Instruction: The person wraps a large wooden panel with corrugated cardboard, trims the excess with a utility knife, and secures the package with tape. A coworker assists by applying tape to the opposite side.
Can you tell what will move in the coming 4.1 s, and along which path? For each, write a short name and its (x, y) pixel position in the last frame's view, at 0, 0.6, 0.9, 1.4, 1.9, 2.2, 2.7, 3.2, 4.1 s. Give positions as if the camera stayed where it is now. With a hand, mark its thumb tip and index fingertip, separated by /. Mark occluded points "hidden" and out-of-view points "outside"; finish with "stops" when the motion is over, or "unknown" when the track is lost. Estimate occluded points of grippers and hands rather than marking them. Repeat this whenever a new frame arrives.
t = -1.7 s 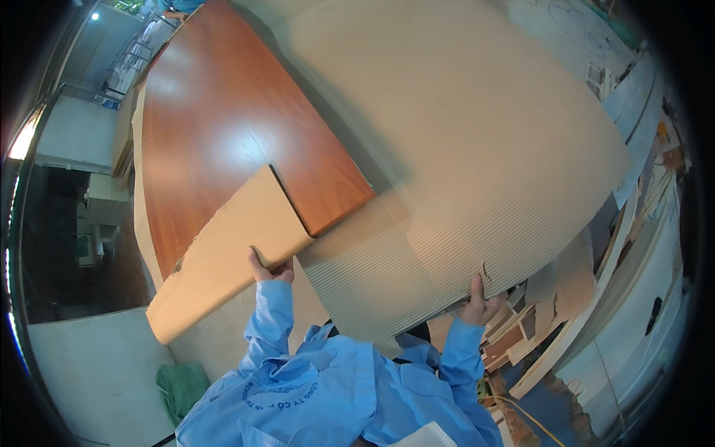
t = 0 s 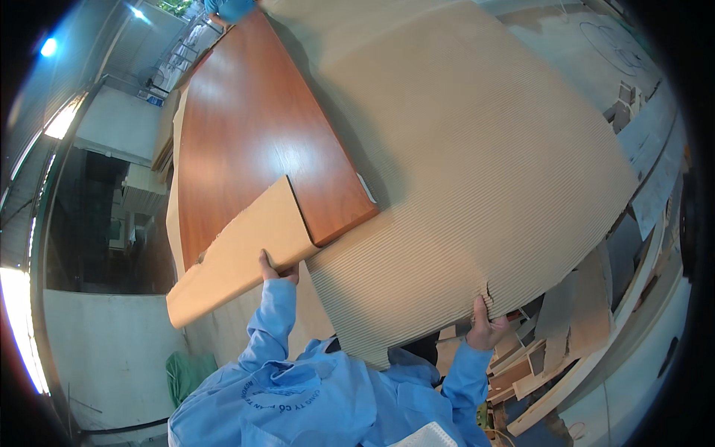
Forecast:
large corrugated cardboard sheet: (452, 168) (461, 134) (464, 127) (476, 110) (458, 90) (461, 83) (460, 102) (438, 90) (430, 84)
narrower corrugated cardboard sheet: (175, 184) (165, 185) (165, 189) (165, 182) (156, 206) (155, 198) (158, 196) (149, 208) (145, 211)
glossy reddish-brown wooden panel: (251, 129) (245, 121) (246, 122) (250, 116) (240, 124) (239, 120) (243, 117) (236, 126) (235, 124)
left hand: (259, 252)/(274, 252) (260, 250)/(277, 243) (262, 246)/(276, 241) (268, 241)/(279, 239) (271, 243)/(287, 239) (269, 242)/(282, 239) (267, 243)/(284, 240) (270, 242)/(288, 239) (271, 241)/(292, 239)
right hand: (481, 299)/(482, 291) (475, 301)/(478, 294) (474, 300)/(474, 296) (477, 302)/(481, 297) (474, 299)/(479, 290) (476, 296)/(481, 288) (480, 294)/(481, 288) (488, 282)/(488, 276) (499, 274)/(503, 261)

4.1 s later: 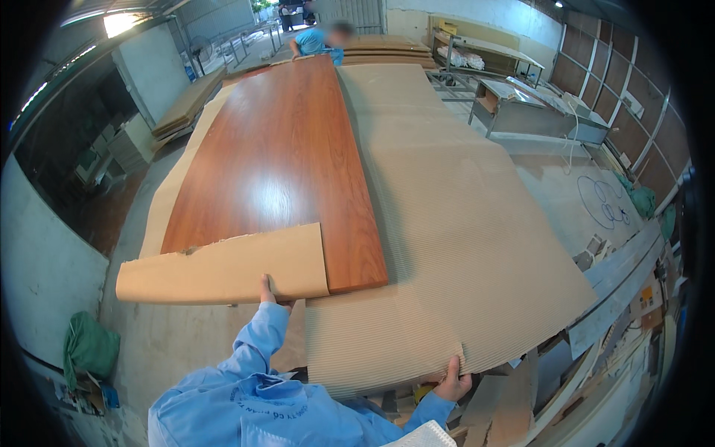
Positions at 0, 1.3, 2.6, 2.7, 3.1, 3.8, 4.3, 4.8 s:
large corrugated cardboard sheet: (452, 212) (452, 203) (450, 215) (450, 213) (452, 202) (460, 181) (484, 141) (245, 203)
narrower corrugated cardboard sheet: (173, 179) (177, 176) (185, 166) (183, 170) (180, 176) stops
glossy reddish-brown wooden panel: (276, 156) (275, 159) (278, 157) (277, 156) (191, 192) stops
left hand: (261, 274)/(275, 280) (261, 276)/(277, 283) (257, 276)/(271, 285) (257, 275)/(271, 285) (293, 298)/(301, 306) (287, 327)/(295, 313) (448, 342)/(462, 274) (298, 370)/(302, 362)
right hand: (455, 358)/(458, 351) (453, 346)/(458, 339) (440, 334)/(445, 328) (440, 333)/(444, 327) (439, 329)/(443, 322) (442, 322)/(446, 315) (385, 353)/(390, 340) (364, 169)/(382, 151)

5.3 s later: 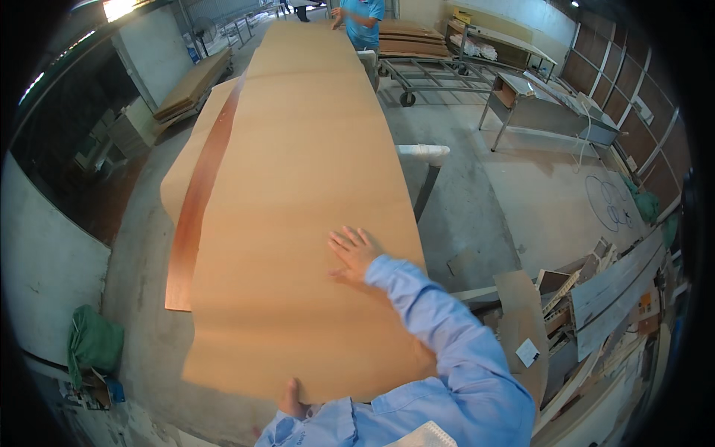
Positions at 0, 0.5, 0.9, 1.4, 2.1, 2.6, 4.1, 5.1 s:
large corrugated cardboard sheet: (307, 190) (309, 197) (297, 199) (275, 190) (258, 170) (258, 170) (276, 188) (249, 110)
narrower corrugated cardboard sheet: (188, 162) (188, 162) (188, 162) (188, 162) (188, 162) (210, 212) (160, 251) (153, 227)
left hand: (287, 381)/(299, 372) (289, 394)/(288, 386) (283, 396)/(283, 387) (250, 393)/(262, 386) (205, 332)/(206, 336) (210, 283)/(212, 283) (168, 317)/(175, 316) (172, 302)/(174, 302)
right hand: (339, 267)/(339, 232) (396, 163)/(408, 158) (319, 233)/(326, 204) (202, 276)/(196, 243) (201, 280)/(201, 253) (205, 325)/(205, 289) (226, 323)/(225, 301) (195, 277)/(191, 248)

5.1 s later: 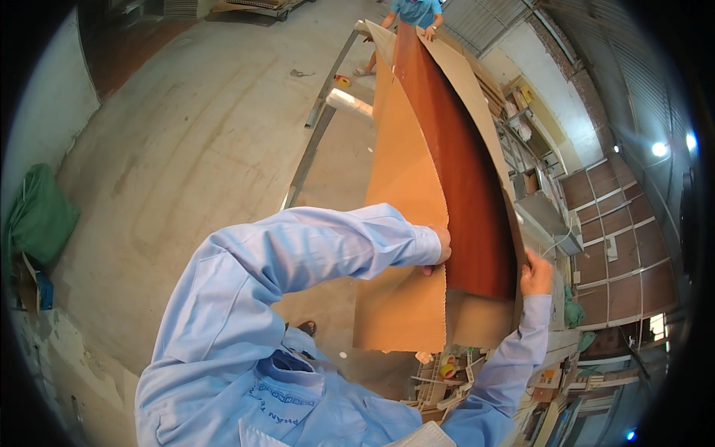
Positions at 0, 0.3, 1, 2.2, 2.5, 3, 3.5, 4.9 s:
large corrugated cardboard sheet: (486, 129) (490, 136) (528, 193) (485, 167) (491, 143) (477, 180) (463, 201) (461, 186)
narrower corrugated cardboard sheet: (400, 162) (399, 158) (358, 169) (402, 172) (412, 171) (412, 159) (399, 157) (396, 133)
left hand: (430, 267)/(422, 265) (404, 236)/(405, 238) (305, 241)/(313, 233) (419, 234)/(421, 211) (397, 157)/(391, 150) (401, 190)/(397, 167) (409, 201)/(411, 184) (410, 88)/(407, 77)
right hand: (526, 268)/(526, 248) (524, 263)/(523, 245) (571, 264)/(570, 246) (507, 278)/(501, 260) (530, 279)/(527, 261) (450, 299)/(451, 279) (424, 267)/(428, 261) (413, 128)/(430, 131)

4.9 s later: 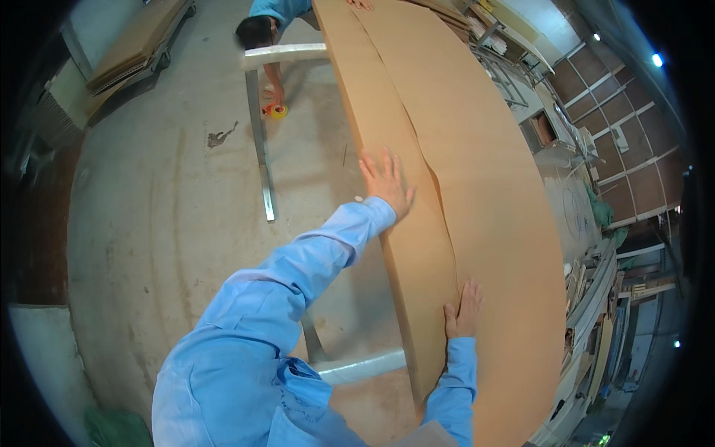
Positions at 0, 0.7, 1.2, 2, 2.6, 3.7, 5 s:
left hand: (409, 187)/(393, 159) (425, 189)/(426, 171) (411, 142)/(417, 132) (406, 119)/(411, 108) (374, 43)/(375, 32) (360, 81)/(369, 69) (435, 153)/(452, 145)
right hand: (446, 303)/(469, 282) (454, 218)/(474, 209) (454, 199)/(471, 194) (429, 163)/(446, 155) (367, 51)/(377, 43) (398, 84)/(417, 78) (424, 183)/(442, 188)

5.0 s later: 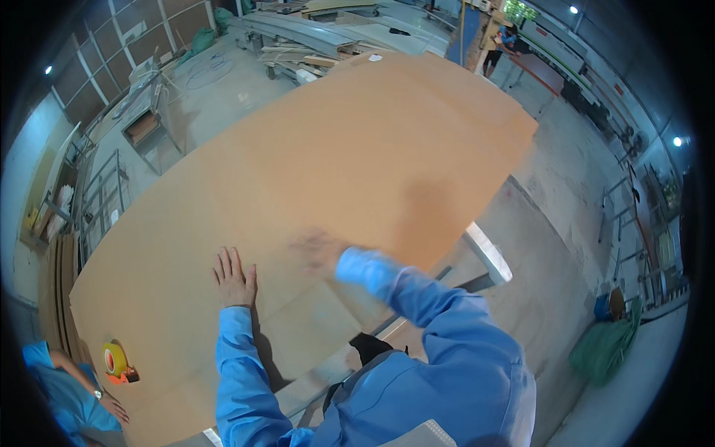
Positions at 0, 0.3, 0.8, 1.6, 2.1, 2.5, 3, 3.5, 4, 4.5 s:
large corrugated cardboard sheet: (274, 196) (274, 196) (274, 196) (274, 196) (274, 196) (274, 196) (456, 103) (444, 109) (425, 104) (429, 100)
narrower corrugated cardboard sheet: (307, 318) (307, 318) (307, 318) (307, 318) (307, 318) (512, 141) (512, 153) (515, 173) stops
left hand: (251, 267)/(231, 249) (249, 263)/(227, 247) (350, 225)/(330, 205) (471, 142)/(453, 123) (511, 153)/(491, 128) (523, 165)/(499, 138) (509, 167)/(502, 176) (516, 174)/(507, 188) (521, 169)/(520, 190) (523, 167)/(519, 186)
right hand: (301, 272)/(294, 249) (366, 230)/(377, 201) (375, 253)/(371, 228) (507, 195)/(502, 171) (528, 137)/(519, 132) (525, 138)/(523, 143) (525, 132)/(524, 138) (404, 57)/(394, 56) (391, 73)/(378, 79) (409, 71)/(400, 77)

